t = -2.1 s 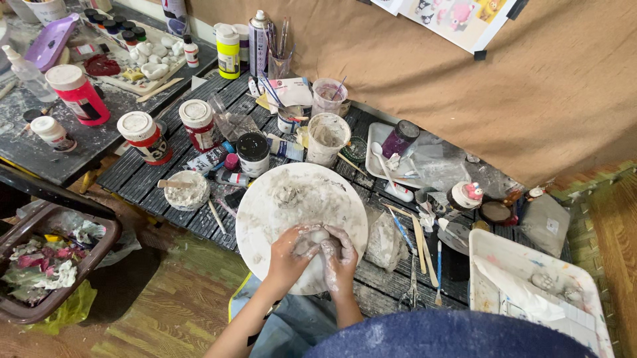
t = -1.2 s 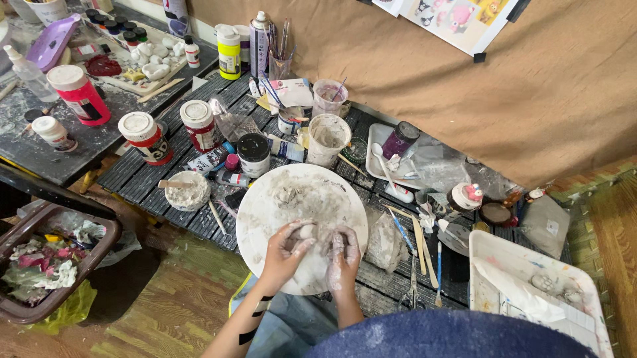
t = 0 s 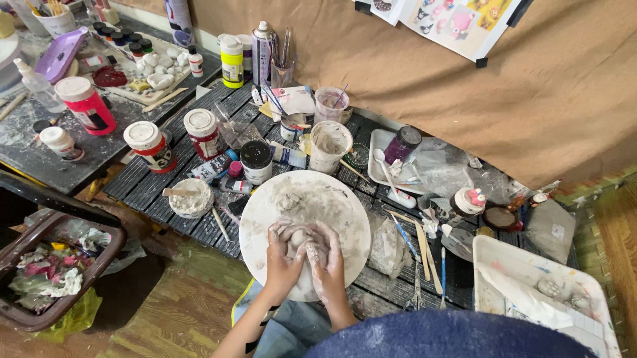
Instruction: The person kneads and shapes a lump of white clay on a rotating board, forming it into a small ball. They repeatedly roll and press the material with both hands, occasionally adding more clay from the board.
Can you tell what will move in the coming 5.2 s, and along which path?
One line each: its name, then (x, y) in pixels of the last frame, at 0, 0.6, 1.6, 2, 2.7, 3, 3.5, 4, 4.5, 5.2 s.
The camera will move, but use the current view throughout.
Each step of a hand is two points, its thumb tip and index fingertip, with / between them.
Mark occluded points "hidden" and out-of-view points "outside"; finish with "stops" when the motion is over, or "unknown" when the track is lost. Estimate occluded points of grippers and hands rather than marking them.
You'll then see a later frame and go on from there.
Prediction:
grey-white clay ball: (300, 240) hidden (319, 290) (333, 286) (339, 285) (341, 284) (347, 283) (340, 281) (338, 290) (344, 267)
left hand: (306, 246)/(289, 221) (284, 247)/(300, 211) (297, 279)/(322, 227) (305, 274)/(324, 223) (274, 234)/(303, 202) (328, 265)/(352, 235) (317, 275)/(340, 233) (310, 249)/(336, 215) (303, 254)/(349, 227) (308, 245)/(353, 230)
right hand: (309, 247)/(319, 223) (305, 260)/(310, 228) (322, 279)/(341, 232) (322, 275)/(357, 230) (319, 316)/(334, 256) (350, 296)/(365, 241) unknown

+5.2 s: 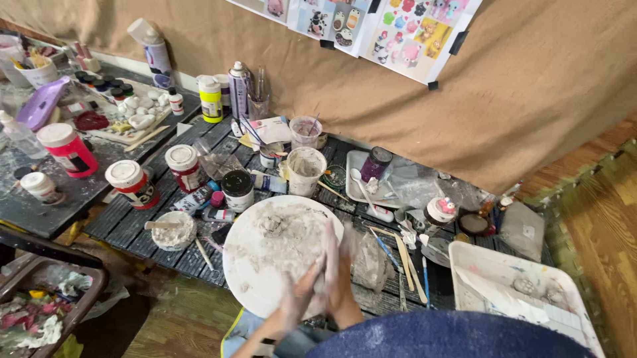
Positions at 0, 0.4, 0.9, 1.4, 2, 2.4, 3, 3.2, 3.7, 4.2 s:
grey-white clay ball: (320, 283) (318, 276) (319, 276) (319, 275) (311, 255) (305, 260) (308, 259) (306, 261) stops
left hand: (284, 265)/(328, 247) (279, 274)/(319, 240) (265, 255)/(295, 218) (322, 289)/(326, 261) (304, 269)/(295, 249) (303, 276)/(298, 251) (302, 273)/(300, 251) (302, 275)/(294, 253) stops
right hand: (319, 305)/(334, 240) (313, 291)/(334, 230) (307, 295)/(327, 226) (350, 242)/(356, 212) (307, 255)/(314, 242) (308, 259)/(306, 244) (321, 254)/(309, 243) (312, 254)/(307, 246) (302, 261)/(306, 248) (311, 262)/(308, 246)

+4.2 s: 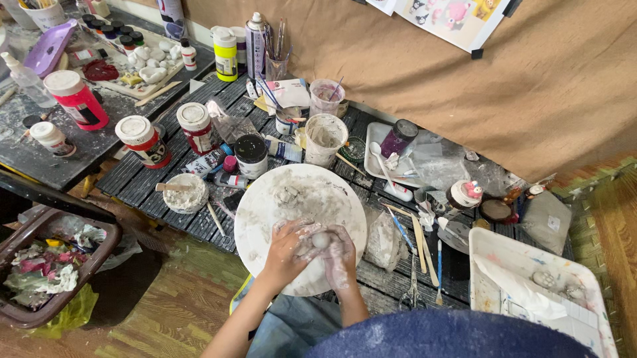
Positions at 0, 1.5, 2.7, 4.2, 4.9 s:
right hand: (331, 239)/(327, 222) (320, 241)/(329, 217) (325, 236)/(326, 221) (314, 242)/(324, 222) (322, 239)/(323, 221)

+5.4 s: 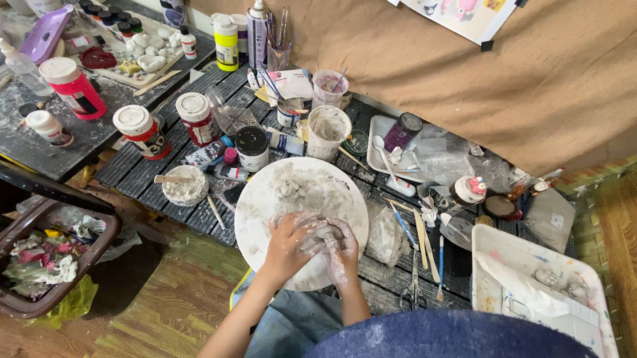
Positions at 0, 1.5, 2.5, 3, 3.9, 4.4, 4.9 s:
grey-white clay ball: (324, 233) (322, 228) (330, 226) (330, 223) (337, 228) (334, 229) (332, 234)
left hand: (318, 247)/(315, 225) (316, 247)/(317, 221) (309, 237)/(307, 231) (290, 203)/(282, 183) (311, 254)/(315, 238) (307, 247)/(306, 233) (300, 229)/(294, 217)
right hand: (325, 232)/(326, 215) (318, 233)/(328, 214) (326, 230)/(338, 211) (338, 223)/(332, 209) (316, 238)/(332, 210) (310, 242)/(328, 211) (305, 243)/(323, 216)

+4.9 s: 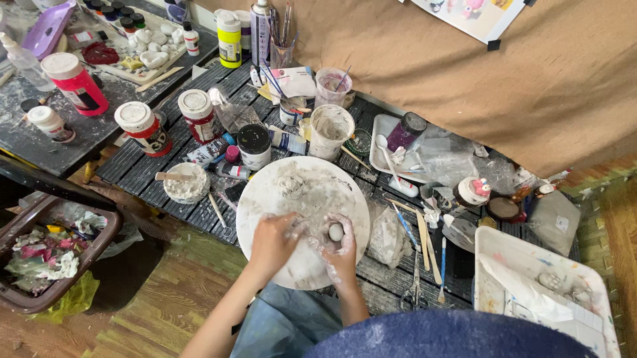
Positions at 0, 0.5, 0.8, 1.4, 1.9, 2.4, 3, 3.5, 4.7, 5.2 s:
left hand: (305, 227)/(299, 214) (308, 230)/(310, 217) (312, 258)/(315, 251) (308, 195)/(303, 182) (291, 214)/(282, 214) (283, 207)/(291, 199) (290, 221)/(282, 193) (284, 213)/(285, 187) (287, 216)/(285, 207) (291, 209)/(288, 193)
right hand: (309, 240)/(328, 214) (316, 235)/(328, 216) (317, 236)/(330, 216) (337, 227)/(337, 217) (370, 223)/(346, 220) (350, 223)/(346, 217) (330, 235)/(346, 213) (331, 235)/(346, 214) (333, 236)/(346, 216) (333, 235)/(343, 219)

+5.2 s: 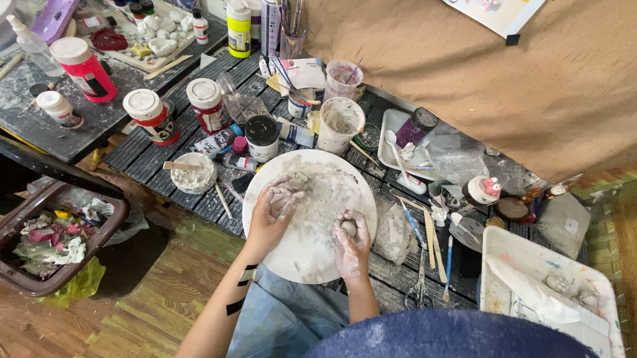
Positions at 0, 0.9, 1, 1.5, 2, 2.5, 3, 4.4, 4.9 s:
grey-white clay ball: (348, 228) (348, 228) (348, 228) (348, 228) (348, 229) (348, 228) (348, 228) (335, 230) (341, 221)
small pinch of grey-white clay: (280, 201) (280, 202) (280, 202) (280, 204) (283, 208) (282, 205) (282, 206) (298, 231) (300, 230)
left hand: (295, 203)/(292, 187) (292, 209)/(292, 185) (292, 208)/(291, 182) (292, 205)/(294, 188) (297, 213)/(298, 190) (293, 218)/(293, 191) (296, 218)/(292, 192) (311, 237)/(312, 223) (306, 231)/(308, 218)
right hand: (336, 230)/(347, 215) (336, 229)/(347, 216) (336, 229)/(347, 217) (336, 228)/(346, 216) (337, 230)/(347, 216) (336, 229)/(347, 216) (336, 229)/(347, 217) (316, 235)/(327, 213) (360, 225)/(351, 198)

